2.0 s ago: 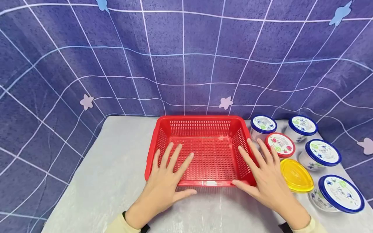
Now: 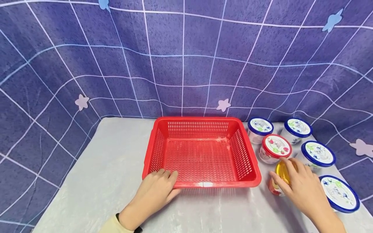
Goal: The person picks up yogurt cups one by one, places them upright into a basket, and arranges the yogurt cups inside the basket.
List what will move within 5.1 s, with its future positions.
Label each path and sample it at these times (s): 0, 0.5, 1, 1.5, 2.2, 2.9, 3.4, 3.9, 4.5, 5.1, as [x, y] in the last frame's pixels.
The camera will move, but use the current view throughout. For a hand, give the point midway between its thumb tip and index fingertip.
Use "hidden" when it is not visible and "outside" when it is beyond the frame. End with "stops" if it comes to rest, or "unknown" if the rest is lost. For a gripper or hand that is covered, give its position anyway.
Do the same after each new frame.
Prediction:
yogurt cup with yellow lid: [283, 177] [282, 176] [281, 176] [284, 173] [282, 168] [288, 164] [286, 158] [277, 148] [270, 141] [260, 135]
right hand: [272, 166] [273, 167] [272, 168] [275, 166] [274, 162] [279, 157] [272, 154] [263, 146] [256, 141] [246, 137]

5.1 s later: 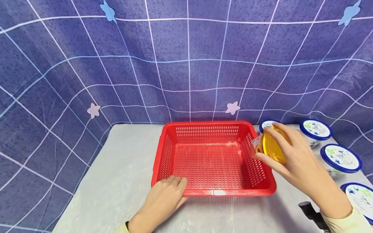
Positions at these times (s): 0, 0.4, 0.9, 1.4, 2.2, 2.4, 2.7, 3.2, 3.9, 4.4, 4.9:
yogurt cup with yellow lid: [270, 145] [265, 142] [256, 140] [248, 138] [241, 133] [238, 134] [236, 134] [233, 137] [232, 139] [234, 139] [236, 139]
right hand: [257, 143] [253, 141] [241, 138] [236, 137] [228, 132] [226, 133] [223, 133] [220, 135] [220, 137] [228, 138] [241, 138]

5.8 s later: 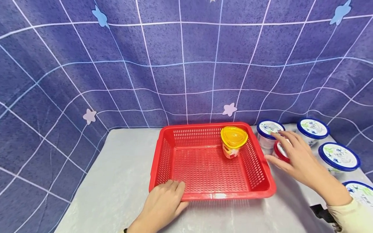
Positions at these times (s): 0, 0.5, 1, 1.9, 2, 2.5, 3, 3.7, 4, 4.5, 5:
yogurt cup with blue-rimmed lid: [358, 195] [358, 195] [358, 195] [358, 195] [358, 195] [348, 201] [348, 202] [342, 200] [335, 194] [321, 188] [314, 182]
right hand: [266, 147] [284, 155] [304, 165] [330, 173] [332, 173] [335, 182] [338, 181] [333, 178] [326, 175] [311, 170] [304, 168]

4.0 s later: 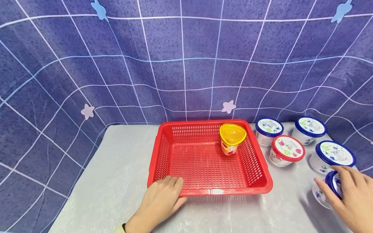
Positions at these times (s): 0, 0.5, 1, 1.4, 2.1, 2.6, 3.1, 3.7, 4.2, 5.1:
yogurt cup with blue-rimmed lid: [333, 188] [320, 182] [314, 178] [311, 176] [297, 170] [289, 163] [274, 157] [256, 154] [245, 157] [238, 162]
right hand: [322, 172] [308, 168] [301, 165] [296, 165] [282, 162] [273, 156] [259, 152] [239, 152] [227, 155] [221, 161]

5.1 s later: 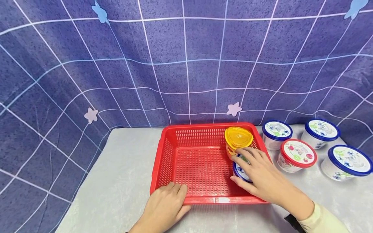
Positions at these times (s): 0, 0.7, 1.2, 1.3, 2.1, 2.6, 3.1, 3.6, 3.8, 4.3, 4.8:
right hand: [227, 167] [224, 173] [224, 172] [225, 171] [239, 173] [250, 172] [264, 171] [273, 166] [276, 162] [282, 155] [283, 151]

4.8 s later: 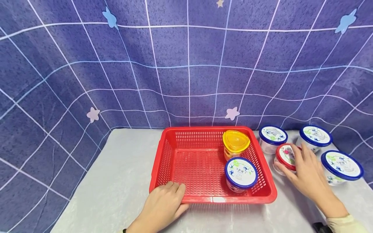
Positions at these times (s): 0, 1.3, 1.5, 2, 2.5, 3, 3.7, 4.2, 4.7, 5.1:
yogurt cup with red-rimmed lid: [289, 159] [289, 160] [288, 159] [289, 159] [291, 160] [294, 157] [290, 152] [284, 146] [272, 144] [260, 141]
right hand: [279, 155] [278, 161] [277, 161] [276, 161] [281, 161] [283, 158] [280, 155] [273, 148] [261, 147] [249, 145]

